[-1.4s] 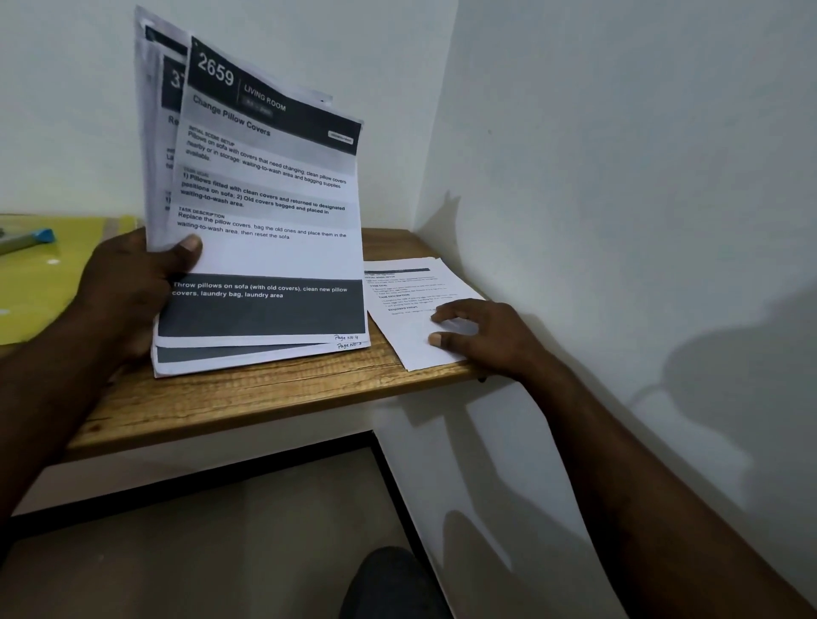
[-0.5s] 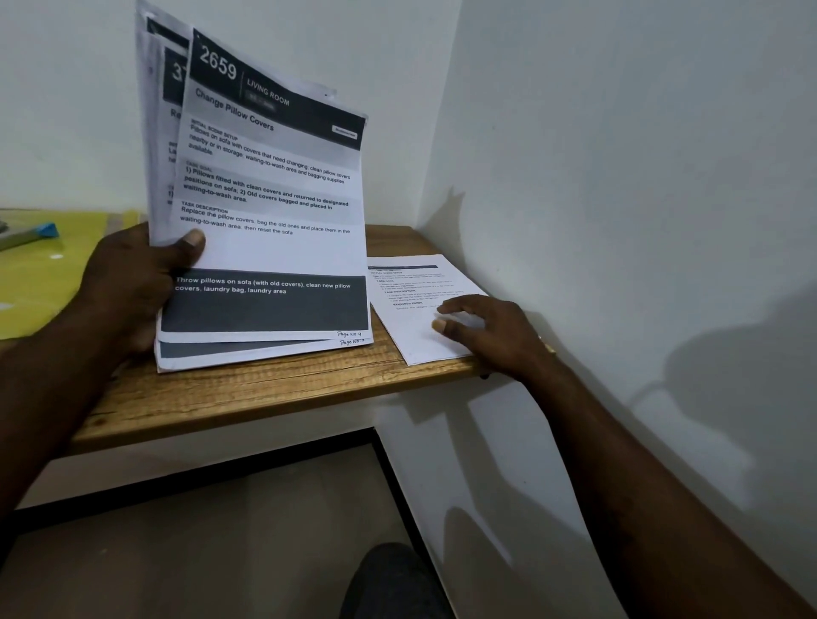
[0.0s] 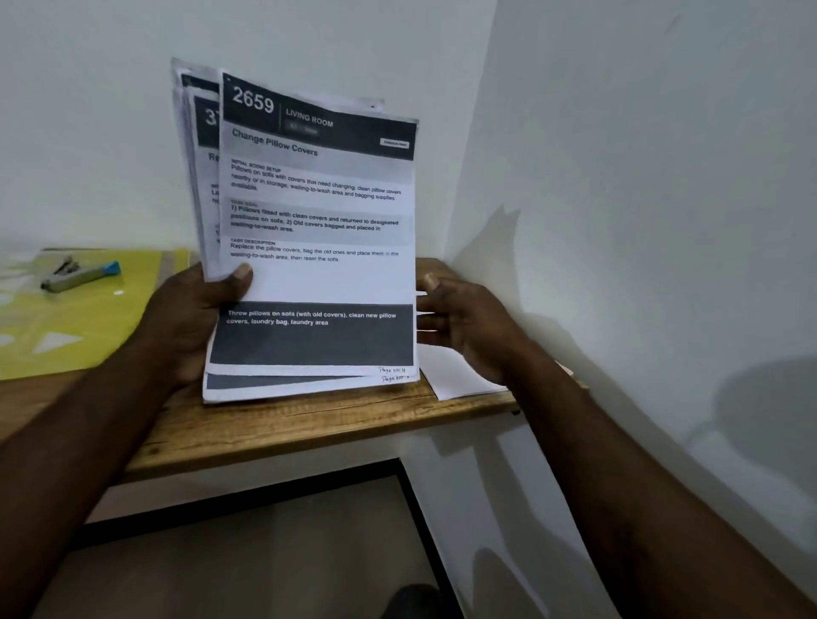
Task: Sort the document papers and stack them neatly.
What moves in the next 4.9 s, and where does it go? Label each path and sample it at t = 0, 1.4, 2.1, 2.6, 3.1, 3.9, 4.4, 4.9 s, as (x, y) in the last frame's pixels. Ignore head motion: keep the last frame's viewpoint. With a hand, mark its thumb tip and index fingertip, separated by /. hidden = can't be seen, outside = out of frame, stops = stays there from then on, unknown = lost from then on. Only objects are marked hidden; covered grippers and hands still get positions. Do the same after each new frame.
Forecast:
stack of printed papers: (306, 243) (291, 247) (295, 246) (293, 242) (293, 244) (296, 243) (278, 239) (235, 206)
sheet 2659, Change Pillow Covers: (317, 232) (305, 243) (307, 242) (304, 238) (304, 239) (306, 238) (289, 233) (254, 205)
sheet 3791, Refill dish soap: (208, 166) (216, 178) (219, 174) (215, 175) (216, 178) (202, 164) (181, 159) (120, 129)
left hand: (249, 270)/(260, 256) (239, 275)/(240, 255) (242, 274)/(245, 255) (232, 275)/(232, 264) (234, 272)/(234, 262) (237, 270)/(245, 253) (236, 275)/(236, 259) (188, 266)/(190, 248)
right hand: (424, 285)/(404, 291) (507, 313)/(514, 296) (501, 314)/(517, 301) (460, 337)/(472, 314) (442, 360)/(457, 339) (360, 292)/(362, 280) (342, 282)/(342, 266) (317, 264)/(311, 265)

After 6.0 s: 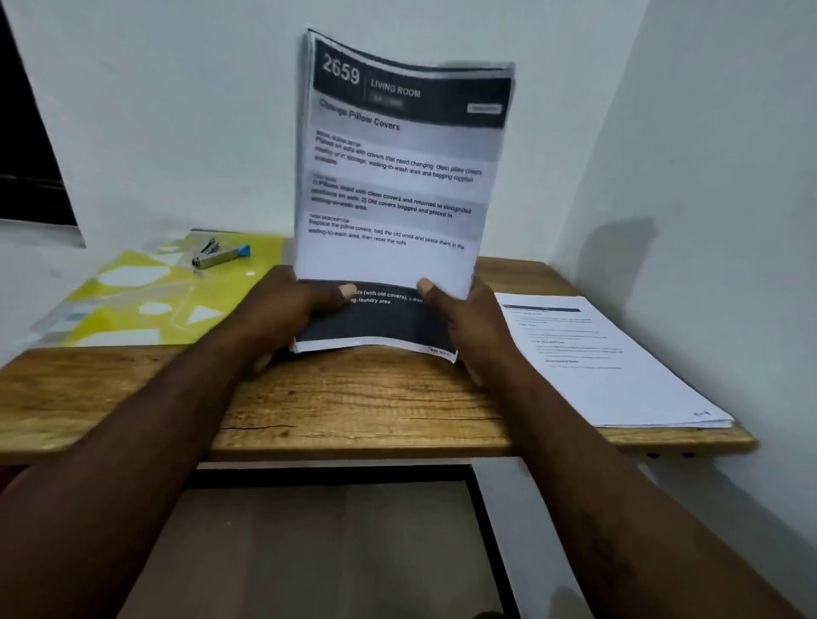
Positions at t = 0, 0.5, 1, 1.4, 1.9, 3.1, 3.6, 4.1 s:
stack of printed papers: (393, 204) (393, 208) (388, 201) (399, 197) (393, 203) (365, 211) (354, 210) (372, 241)
sheet 2659, Change Pillow Covers: (396, 204) (398, 206) (392, 197) (410, 191) (411, 203) (538, 197) (438, 214) (411, 233)
sheet 3791, Refill dish soap: hidden hidden hidden (312, 152) (322, 149) (371, 211) (335, 185) (325, 174)
left hand: (352, 289)/(353, 276) (337, 270)/(344, 258) (337, 268)/(346, 255) (336, 260)/(349, 255) (332, 256)/(344, 254) (326, 248)/(342, 258) (325, 244)/(338, 255) (331, 285)/(334, 276)
right hand: (419, 276)/(425, 268) (476, 254)/(438, 266) (463, 264)/(478, 256) (482, 258)/(482, 275) (500, 254)/(488, 275) (560, 265)/(542, 286) (471, 274)/(484, 272) (455, 280)/(474, 265)

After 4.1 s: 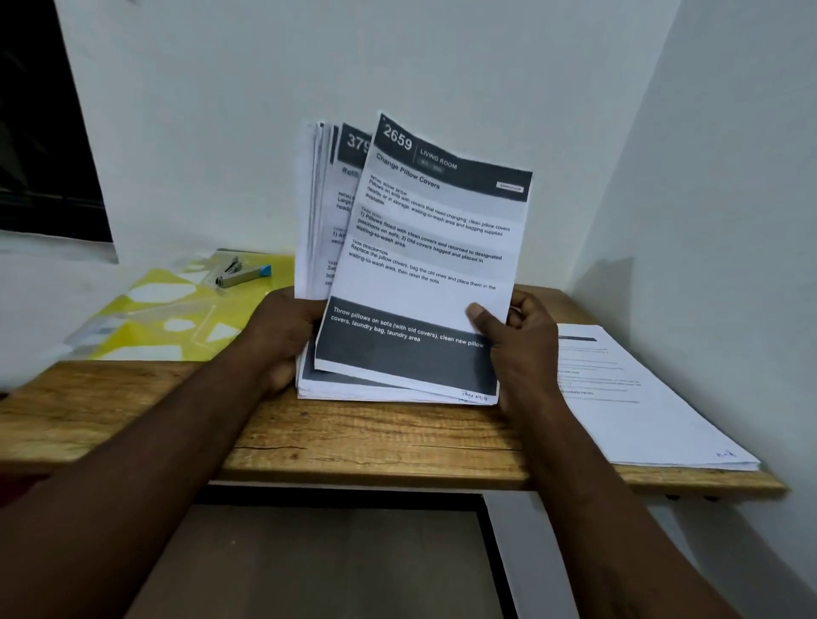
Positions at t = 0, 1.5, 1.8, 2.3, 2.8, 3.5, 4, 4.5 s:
stack of printed papers: (389, 268) (380, 301) (384, 301) (389, 311) (386, 317) (380, 313) (365, 307) (318, 257)
sheet 2659, Change Pillow Covers: (428, 262) (440, 257) (473, 242) (466, 247) (437, 265) (444, 271) (470, 264) (455, 264)
sheet 3791, Refill dish soap: (347, 204) (361, 210) (376, 196) (375, 208) (351, 228) (346, 241) (357, 273) hidden
sheet 1426, Wash the vegetable colander: hidden (331, 225) (333, 226) (334, 232) (317, 247) (309, 229) (295, 232) hidden
left hand: (348, 310)/(351, 301) (323, 289)/(342, 292) (344, 285)/(278, 215) (315, 248)/(355, 289) (347, 316)/(354, 299) (329, 285)/(324, 250) (321, 285)/(342, 284) (331, 257)/(339, 264)
right hand: (470, 308)/(489, 294) (483, 308)/(492, 294) (492, 305)/(494, 292) (492, 303)/(498, 286) (472, 314)/(481, 297) (477, 311)/(484, 297) (501, 306)/(504, 299) (481, 310)/(476, 298)

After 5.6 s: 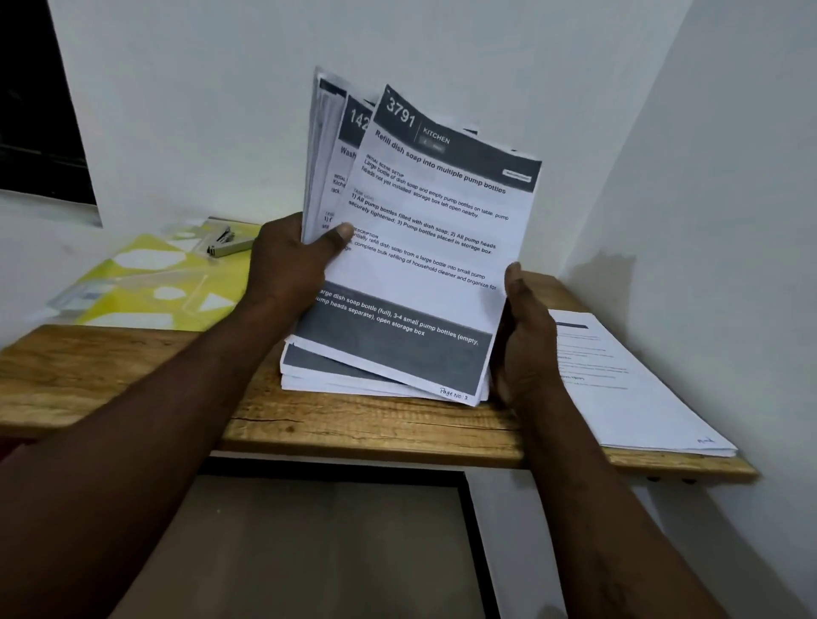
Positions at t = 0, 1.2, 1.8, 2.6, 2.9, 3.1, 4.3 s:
stack of printed papers: (402, 249) (398, 259) (316, 197) (378, 247) (367, 240) (361, 234) (384, 268)
sheet 2659, Change Pillow Covers: hidden hidden (249, 9) (382, 88) (379, 76) (370, 62) (352, 113)
sheet 3791, Refill dish soap: (419, 245) (432, 243) (570, 259) (505, 244) (507, 244) (509, 246) hidden
sheet 1426, Wash the vegetable colander: (345, 166) (340, 202) (321, 201) (381, 256) (373, 249) (365, 243) (431, 243)
left hand: (347, 225)/(341, 224) (333, 262)/(329, 249) (259, 219)/(255, 211) (318, 251)/(318, 236) (311, 247)/(308, 233) (304, 242)/(302, 227) (328, 245)/(326, 227)
right hand: (499, 266)/(471, 265) (492, 287)/(494, 287) (587, 309)/(592, 299) (487, 284)/(471, 275) (503, 276)/(485, 271) (509, 268)/(492, 270) (456, 299)/(466, 274)

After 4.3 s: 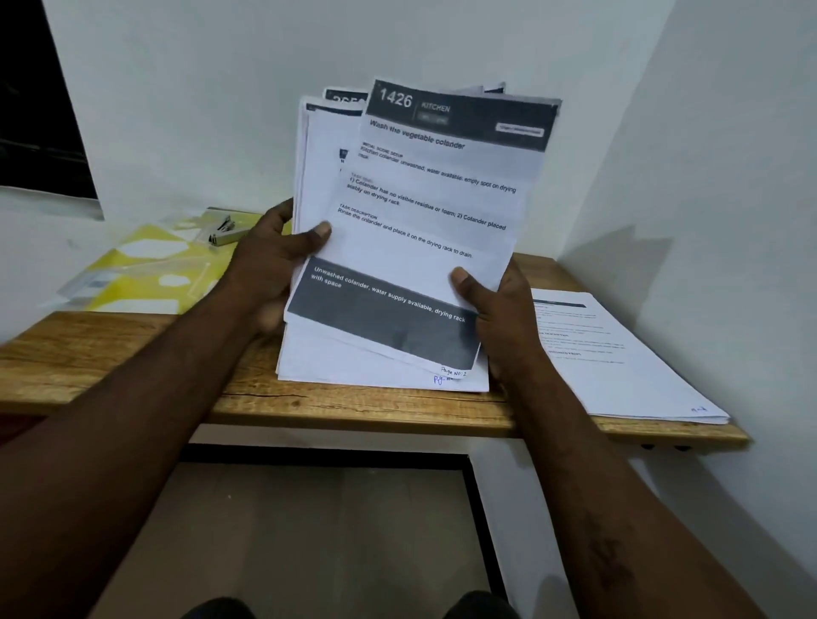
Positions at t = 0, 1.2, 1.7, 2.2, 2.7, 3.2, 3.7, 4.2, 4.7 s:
stack of printed papers: (383, 249) (365, 231) (378, 250) (369, 237) (370, 236) (371, 248) (372, 255) stops
sheet 2659, Change Pillow Covers: (347, 96) (349, 66) (340, 94) (340, 71) (343, 64) (340, 90) (338, 112) stops
sheet 1426, Wash the vegetable colander: (428, 223) (441, 228) (438, 232) (433, 234) (434, 231) (432, 240) stops
left hand: (328, 227)/(325, 211) (313, 222)/(321, 224) (328, 251)/(346, 240) (325, 234)/(330, 230) (323, 241)/(327, 231) (329, 246)/(327, 237) (332, 251)/(329, 243) (332, 249)/(326, 241) (341, 262)/(333, 243)
right hand: (454, 277)/(463, 253) (466, 271)/(476, 258) (463, 271)/(483, 254) (462, 269)/(484, 251) (464, 269)/(485, 249) (460, 272)/(476, 253) stops

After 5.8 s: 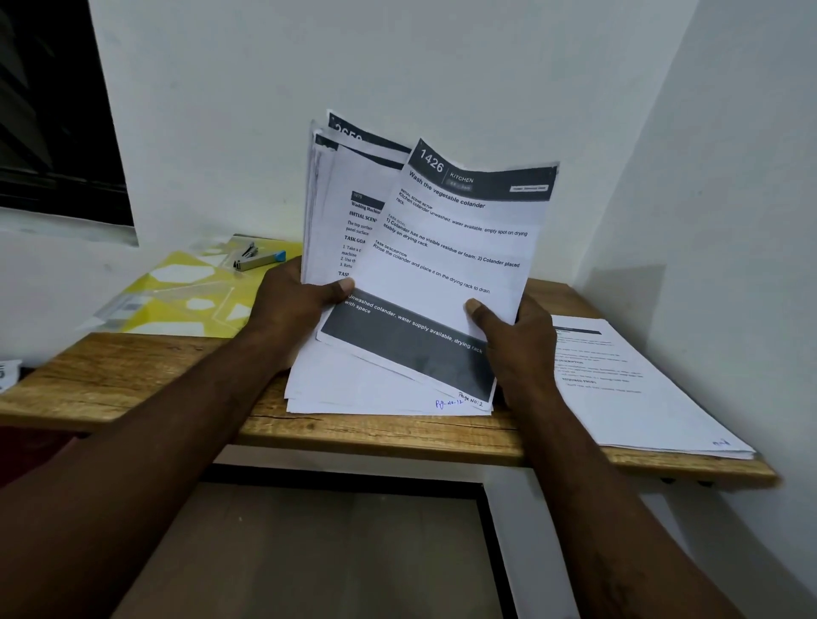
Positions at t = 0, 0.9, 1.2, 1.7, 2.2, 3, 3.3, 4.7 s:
stack of printed papers: (380, 278) (369, 260) (244, 207) (306, 244) (310, 248) (325, 255) (334, 255) (357, 257)
sheet 2659, Change Pillow Covers: (366, 135) (374, 108) (147, 63) (255, 88) (276, 96) (303, 96) (316, 88) (293, 109)
sheet 1426, Wash the vegetable colander: (438, 271) (528, 240) (519, 297) (463, 378) (466, 372) (471, 389) stops
left hand: (350, 284)/(341, 265) (333, 265)/(322, 256) (227, 234)/(207, 224) (264, 255)/(252, 244) (271, 259)/(260, 243) (282, 262)/(273, 245) (286, 264)/(279, 248) (290, 252)/(304, 254)
right hand: (474, 299)/(484, 290) (557, 267)/(548, 284) (562, 299)/(560, 301) (499, 344)/(518, 350) (513, 361)/(518, 351) (507, 315)/(522, 326) (404, 290)/(413, 286) (446, 266)/(441, 286)

